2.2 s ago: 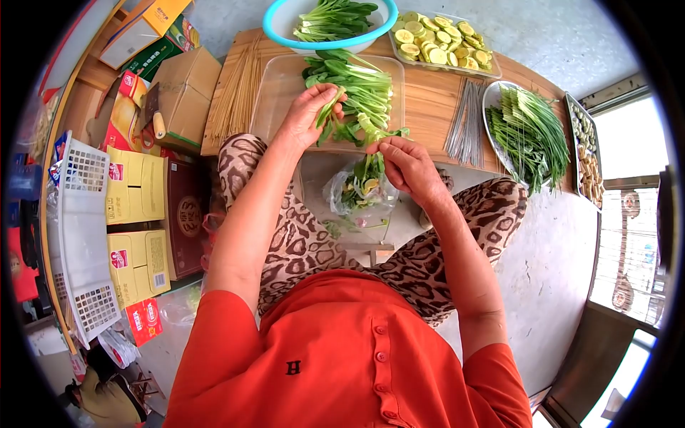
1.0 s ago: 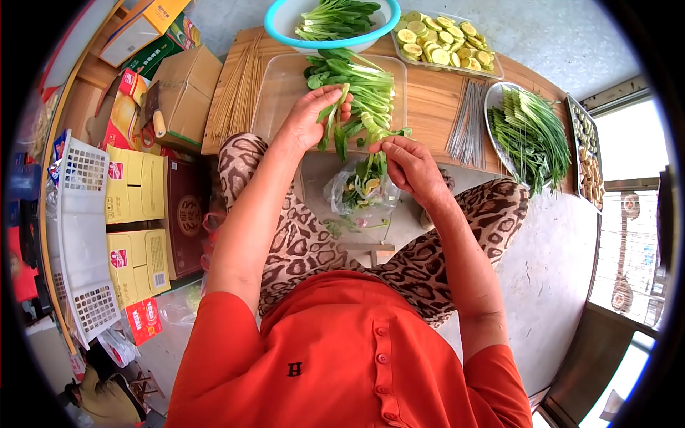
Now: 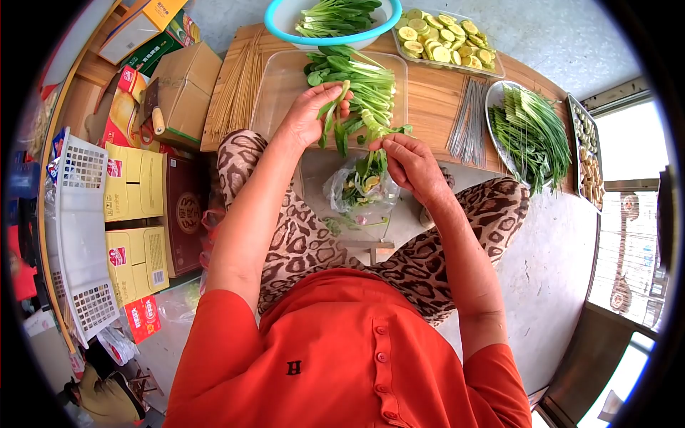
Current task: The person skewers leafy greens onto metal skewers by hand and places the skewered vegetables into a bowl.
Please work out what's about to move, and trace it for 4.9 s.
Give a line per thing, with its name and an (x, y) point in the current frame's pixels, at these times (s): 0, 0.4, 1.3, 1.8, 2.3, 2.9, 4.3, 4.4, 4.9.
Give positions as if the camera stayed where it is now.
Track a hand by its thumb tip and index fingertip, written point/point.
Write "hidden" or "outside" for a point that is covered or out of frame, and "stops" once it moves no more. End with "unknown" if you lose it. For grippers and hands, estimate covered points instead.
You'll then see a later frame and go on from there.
metal skewer with bok choy: (374, 129) (374, 129) (374, 130) (374, 129) (374, 127) (369, 133) (441, 139) (434, 141) (406, 155)
bok choy stalk: (333, 108) (334, 109) (334, 113) (339, 127) (349, 124) hidden hidden hidden hidden
bok choy stalk: hidden hidden hidden hidden hidden hidden (377, 99) (374, 101) (371, 121)
right hand: (388, 142)/(375, 152) (388, 142)/(374, 152) (388, 143)/(375, 153) (388, 143)/(375, 151) (389, 140)/(375, 149) (404, 140)/(388, 150) (462, 152)/(447, 157) (454, 154)/(439, 160) (428, 167)/(413, 173)

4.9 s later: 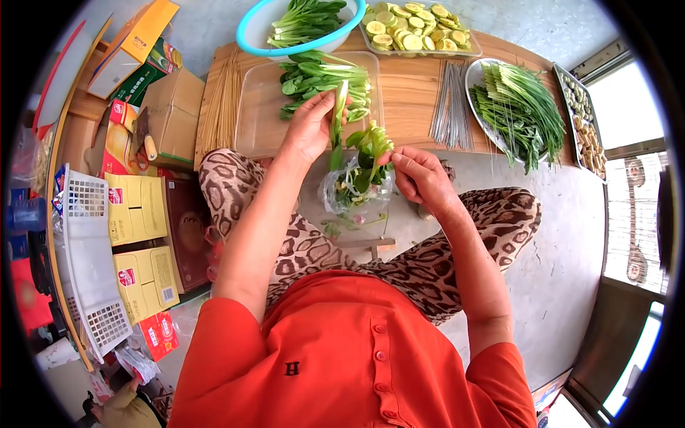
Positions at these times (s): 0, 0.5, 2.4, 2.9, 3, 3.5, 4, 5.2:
metal skewer with bok choy: (372, 148) (377, 146) hidden hidden hidden (372, 151) (386, 139) (405, 123)
bok choy stalk: (338, 120) (344, 122) (332, 128) (330, 131) (329, 132) (334, 136) hidden hidden
left hand: (332, 94)/(344, 90) (340, 98)/(350, 92) (340, 110)/(345, 102) (339, 114)/(341, 103) (341, 116)/(343, 105) (348, 118)/(352, 107) (364, 119)/(370, 107) (320, 68)/(317, 62)

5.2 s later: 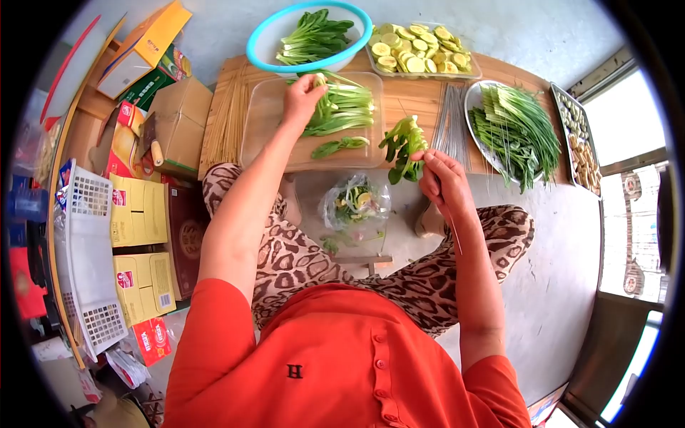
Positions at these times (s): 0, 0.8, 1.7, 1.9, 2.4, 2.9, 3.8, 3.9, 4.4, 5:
metal skewer with bok choy: (406, 144) (338, 189) (310, 181) (313, 180) (313, 184) (318, 179) (310, 187) (310, 188) (315, 198) (367, 215)
bok choy stalk: (319, 90) (281, 146) (282, 155) (284, 156) (283, 161) (290, 175) hidden hidden hidden hidden
left hand: (327, 88)/(323, 81) (278, 123)/(297, 113) (286, 134)/(306, 137) (287, 133)/(308, 136) (290, 136)/(311, 140) (307, 154)/(322, 156) (310, 162)/(323, 159) (310, 163)/(323, 160) (321, 171)/(334, 172) (322, 107)/(326, 108)
right hand: (429, 156)/(414, 160) (373, 201)/(356, 206) (337, 194)/(324, 201) (341, 193)/(326, 201) (341, 198)/(328, 205) (342, 191)/(329, 201) (350, 195)/(339, 205) (351, 195)/(339, 205) (348, 190)/(335, 200) (395, 225)/(381, 231)

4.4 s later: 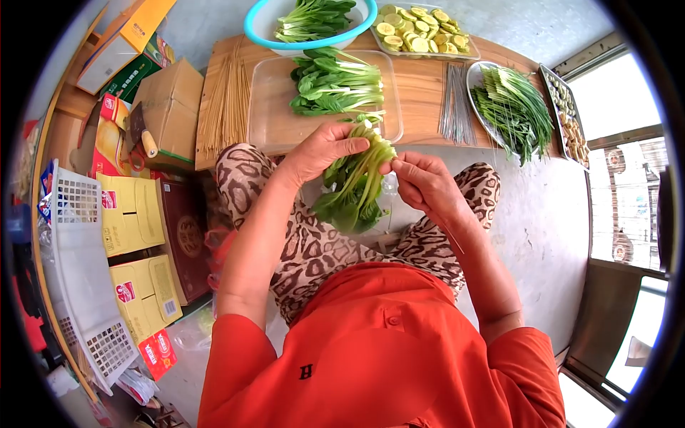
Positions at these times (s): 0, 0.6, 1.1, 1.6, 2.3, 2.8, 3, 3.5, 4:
metal skewer with bok choy: (361, 171) (409, 187) (411, 202) (411, 202) (403, 180) (373, 147) (366, 143) stops
bok choy stalk: hidden hidden hidden hidden (335, 91) (323, 108) (319, 108) (325, 112) hidden
left hand: (366, 144)/(375, 145) (341, 83)/(343, 84) (333, 99)/(334, 87) (332, 100)/(330, 98) (334, 64)/(337, 60) (321, 73)/(326, 68) (319, 73)/(326, 69) (324, 75)/(333, 72) unknown
right hand: (397, 161)/(384, 172) (436, 195)/(423, 202) (436, 209)/(424, 216) (435, 210)/(423, 217) (435, 189)/(421, 198) (405, 148)/(391, 160) (397, 145)/(381, 156) stops

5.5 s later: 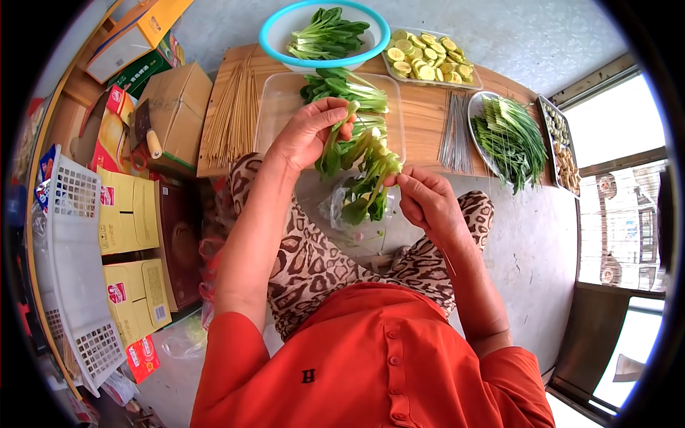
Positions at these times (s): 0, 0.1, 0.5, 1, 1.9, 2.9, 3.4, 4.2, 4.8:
metal skewer with bok choy: (376, 172) (376, 172) (370, 167) (414, 180) (428, 205) (387, 166) stops
bok choy stalk: hidden hidden hidden hidden (354, 144) (355, 126) (356, 126) (356, 128) (361, 132)
left hand: (342, 110)/(348, 105) (342, 110)/(347, 106) (353, 122)/(357, 118) (360, 120)/(361, 119) (372, 143)/(372, 138) (359, 101)/(363, 96) (358, 103)/(363, 98) (360, 106)/(365, 102) (368, 118)/(372, 112)
right hand: (403, 178)/(389, 186) (403, 177)/(388, 186) (401, 172)/(386, 182) (444, 193)/(430, 197) (454, 217)/(441, 220) (422, 182)/(406, 190) stops

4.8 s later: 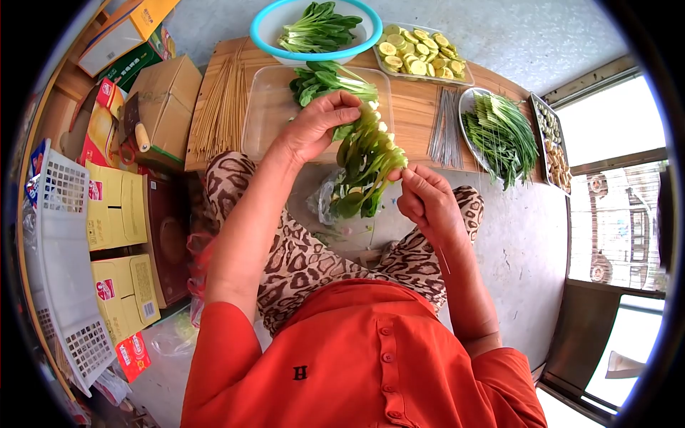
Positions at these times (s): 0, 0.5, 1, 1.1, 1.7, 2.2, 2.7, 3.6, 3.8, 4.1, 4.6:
metal skewer with bok choy: (370, 157) (360, 162) (357, 162) (355, 162) (346, 164) (344, 164) (341, 165) (316, 90) (286, 44) outside outside
left hand: (356, 109)/(360, 104) (363, 117)/(370, 113) (364, 127)/(372, 112) (365, 130)/(373, 112) (361, 127)/(370, 112) (360, 126)/(368, 113) (359, 125)/(366, 112) (306, 70)/(314, 65) (270, 69)/(284, 67) (273, 67)/(286, 66) (299, 61)/(312, 63)
right hand: (409, 172)/(393, 178) (410, 176)/(394, 182) (415, 183)/(402, 189) (414, 184)/(402, 190) (408, 179)/(395, 187) (406, 176)/(393, 186) (404, 174)/(391, 184) (402, 134)/(386, 143) (396, 85)/(380, 92) (390, 26)/(377, 30) outside

